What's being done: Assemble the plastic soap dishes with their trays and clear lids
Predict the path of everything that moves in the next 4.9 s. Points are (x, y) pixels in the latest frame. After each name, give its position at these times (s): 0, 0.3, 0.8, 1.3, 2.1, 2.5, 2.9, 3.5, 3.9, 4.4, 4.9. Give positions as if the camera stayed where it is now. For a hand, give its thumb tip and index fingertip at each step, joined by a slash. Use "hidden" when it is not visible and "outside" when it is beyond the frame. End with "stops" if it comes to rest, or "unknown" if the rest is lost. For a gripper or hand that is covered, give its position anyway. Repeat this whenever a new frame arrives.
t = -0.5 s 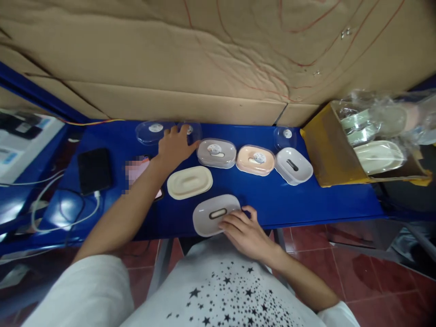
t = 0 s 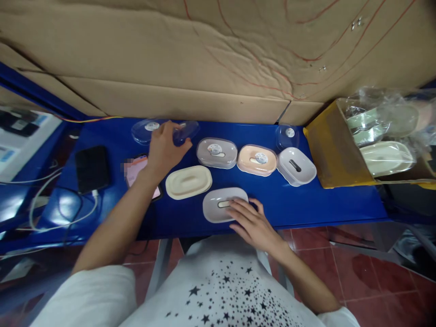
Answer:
grey soap dish with slotted tray: (225, 204) (232, 200) (233, 202) (237, 202) (240, 202) (189, 153) (186, 137) stops
clear lid with sticker: (183, 133) (223, 184) (233, 198) (237, 199) (240, 199) (189, 150) (186, 133) stops
cream soap dish base: (189, 182) (189, 182) (189, 182) (189, 182) (189, 182) (189, 182) (189, 182) (201, 201) (204, 206) (206, 214) (207, 213)
grey slotted tray: (296, 166) (296, 166) (296, 166) (296, 166) (296, 166) (296, 166) (296, 184) (224, 190) (209, 199) (220, 191) (293, 187)
left hand: (187, 141)/(182, 131) (205, 209)/(206, 200) (228, 219)/(228, 211) (237, 218)/(239, 201) (243, 217)/(252, 195) (199, 172)/(191, 144) (195, 145)/(183, 122) (214, 216)/(190, 183) (207, 219)/(199, 189) (213, 217)/(198, 185) (210, 225)/(209, 207)
right hand: (232, 224)/(224, 211) (242, 213)/(252, 189) (245, 215)/(239, 199) (246, 217)/(244, 201) (247, 216)/(255, 187) (280, 200)/(294, 180) (293, 203)/(291, 192) (234, 210)/(222, 201) (224, 216)/(211, 213) (235, 207)/(229, 203) (291, 204)/(293, 197)

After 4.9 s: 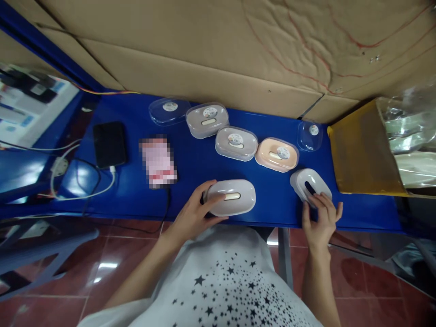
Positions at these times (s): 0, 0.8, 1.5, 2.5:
cream soap dish base: (223, 202) (225, 202) (222, 198) (236, 195)
grey slotted tray: (230, 197) (243, 188) (280, 190) (332, 176)
left hand: (223, 213)/(225, 196) (242, 209)/(232, 175) (260, 201)/(271, 175) (234, 212)/(228, 182)
right hand: (306, 203)/(309, 197) (254, 206)/(248, 196) (282, 208)/(280, 200) (251, 211)/(235, 207)

